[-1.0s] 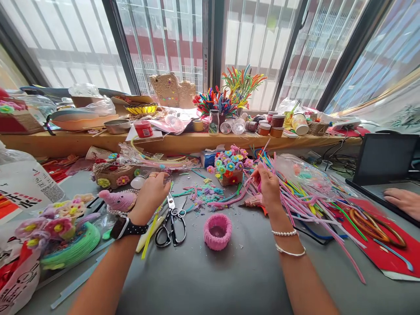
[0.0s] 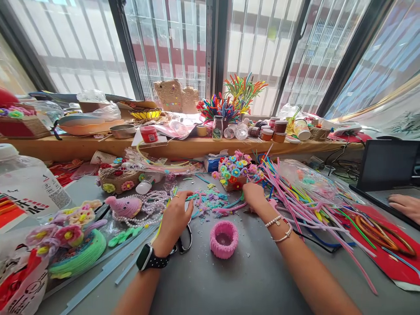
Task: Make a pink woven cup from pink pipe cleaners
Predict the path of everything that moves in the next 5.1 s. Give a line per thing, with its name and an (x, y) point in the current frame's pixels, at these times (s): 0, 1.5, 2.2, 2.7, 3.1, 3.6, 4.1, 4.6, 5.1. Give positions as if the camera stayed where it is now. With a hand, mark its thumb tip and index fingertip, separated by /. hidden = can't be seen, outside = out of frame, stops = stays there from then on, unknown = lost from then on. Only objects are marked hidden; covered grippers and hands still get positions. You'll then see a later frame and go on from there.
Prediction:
pink felt disc: hidden (222, 208) (215, 211) (212, 213) (216, 213) (217, 213) (213, 208) (217, 216) (214, 214)
left hand: (192, 201)/(194, 196) (221, 213)/(220, 214) (221, 216)/(218, 208) (218, 212)/(213, 216) (218, 213)/(218, 209) (218, 217)/(211, 222) (223, 217)/(219, 215) (226, 220)/(218, 234) (226, 222)/(222, 232)

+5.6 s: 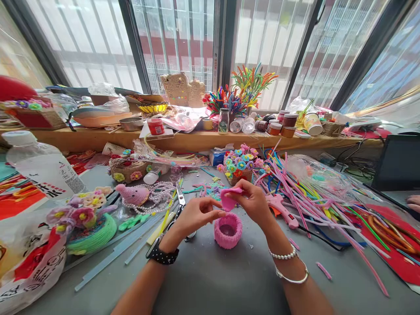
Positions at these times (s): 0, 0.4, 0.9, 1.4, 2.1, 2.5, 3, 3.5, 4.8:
pink woven pipe-cleaner cup: (228, 230) (227, 215) (220, 201) (223, 202) (227, 206) (228, 206) (184, 173) (148, 176) (143, 178)
pink felt disc: (229, 197) (245, 183) (222, 200) (224, 202) (228, 206) (230, 208) hidden hidden hidden
left hand: (228, 217)/(223, 211) (231, 231)/(231, 202) (226, 211)/(221, 188) (226, 212)/(225, 189) (225, 221)/(235, 199) (233, 225)/(231, 192) (179, 179)/(185, 169) (119, 175)/(156, 164) (115, 177)/(148, 166)
right hand: (226, 194)/(234, 198) (245, 181)/(247, 178) (225, 196)/(226, 195) (225, 195)/(222, 196) (230, 202)/(221, 192) (230, 198)/(221, 193) (243, 179)/(238, 180) (175, 213)/(177, 213) (160, 227)/(165, 209)

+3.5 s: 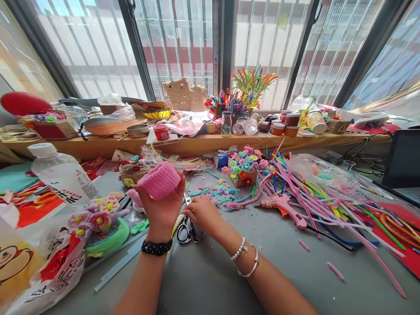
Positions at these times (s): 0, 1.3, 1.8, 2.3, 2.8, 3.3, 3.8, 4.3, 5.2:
pink woven pipe-cleaner cup: (159, 181) (154, 183) (149, 184) (141, 186) (186, 189) (206, 199) (207, 203) (206, 203) (204, 200)
pink felt disc: hidden hidden hidden hidden (188, 189) (206, 200) stops
pale yellow lighter: (177, 223) hidden hidden hidden (233, 224) (254, 164) (221, 193) stops
left hand: (133, 181)/(165, 169) (128, 183)/(158, 171) (121, 186)/(153, 172) (115, 187)/(146, 171) (166, 181)/(187, 176) (192, 185)/(208, 188) (196, 185)/(207, 192) (194, 186)/(206, 195) (193, 187)/(203, 186)
right hand: (184, 216)/(185, 216) (170, 230)/(173, 212) (168, 241)/(171, 214) (167, 229)/(168, 222) (234, 218)/(233, 221) (255, 162)/(257, 163) (214, 193)/(215, 194) (219, 192)/(219, 193) (215, 193)/(215, 194)

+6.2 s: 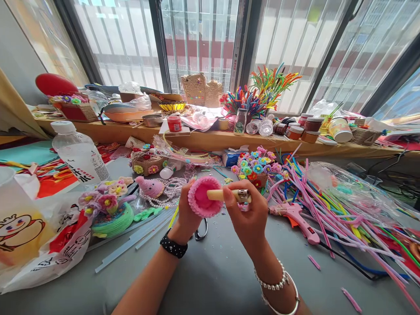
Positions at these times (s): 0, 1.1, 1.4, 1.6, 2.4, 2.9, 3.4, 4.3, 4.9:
pale yellow lighter: (227, 195) (218, 203) (219, 201) (219, 207) (222, 192) (213, 201) (213, 202) (227, 196) (221, 201)
left hand: (198, 184)/(201, 185) (194, 181)/(208, 179) (195, 183)/(212, 183) (196, 182)/(212, 183) (188, 177)/(203, 178) (194, 180)/(203, 184) (199, 182)/(205, 189) (199, 185)/(212, 180) (195, 184)/(208, 179)
right hand: (226, 191)/(225, 193) (207, 199)/(207, 201) (214, 197)/(214, 200) (205, 202)/(206, 205) (220, 192)/(221, 187) (205, 198)/(204, 193) (209, 197)/(207, 192) (220, 190)/(219, 193) (212, 195)/(211, 200)

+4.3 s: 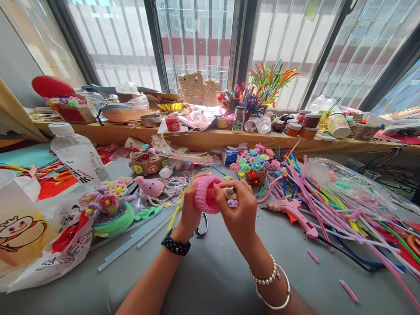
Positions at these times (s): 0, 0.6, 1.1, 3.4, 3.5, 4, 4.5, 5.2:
pink woven pipe-cleaner cup: (207, 193) (204, 192) (204, 195) (210, 199) (209, 199) (212, 202) (213, 204) (208, 197)
pink felt disc: (211, 195) hidden hidden (208, 200) (208, 200) (212, 203) (213, 205) (208, 198)
pale yellow lighter: (226, 192) (219, 198) (223, 196) (226, 192) (224, 192) (226, 191) (227, 191) (224, 194)
left hand: (198, 183)/(211, 178) (194, 182)/(206, 177) (196, 184)/(209, 180) (204, 177)/(210, 191) (204, 177)/(209, 191) (206, 180)/(210, 191) (207, 180)/(208, 191) (201, 178)/(200, 191)
right hand: (218, 188)/(217, 191) (210, 192)/(209, 197) (216, 190)/(215, 197) (218, 192)/(218, 189) (216, 192)/(215, 190) (215, 192)/(215, 192) (217, 191)/(218, 194) (215, 193)/(215, 195)

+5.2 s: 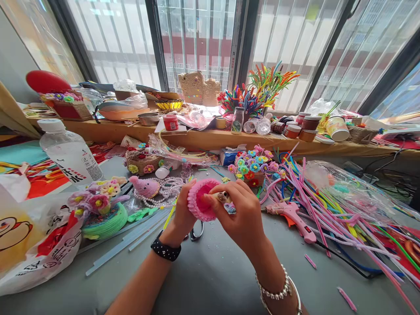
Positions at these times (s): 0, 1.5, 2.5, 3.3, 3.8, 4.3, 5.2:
pink woven pipe-cleaner cup: (204, 199) (207, 200) (207, 202) (205, 190) (200, 193) (199, 197) hidden
pink felt disc: (203, 200) (207, 200) hidden (206, 191) (200, 194) (200, 199) hidden
pale yellow lighter: (220, 197) (224, 193) (219, 195) (237, 189) (220, 193) (218, 198) (220, 194)
left hand: (197, 179)/(196, 193) (199, 180)/(197, 191) (203, 182)/(203, 193) (190, 180)/(203, 175) (190, 177)/(206, 169) (189, 180)/(205, 176) unknown
right hand: (211, 196)/(211, 198) (217, 191)/(217, 195) (209, 194)/(211, 198) (237, 184)/(236, 186) (214, 191)/(213, 191) (209, 193)/(208, 191) (217, 192)/(217, 194)

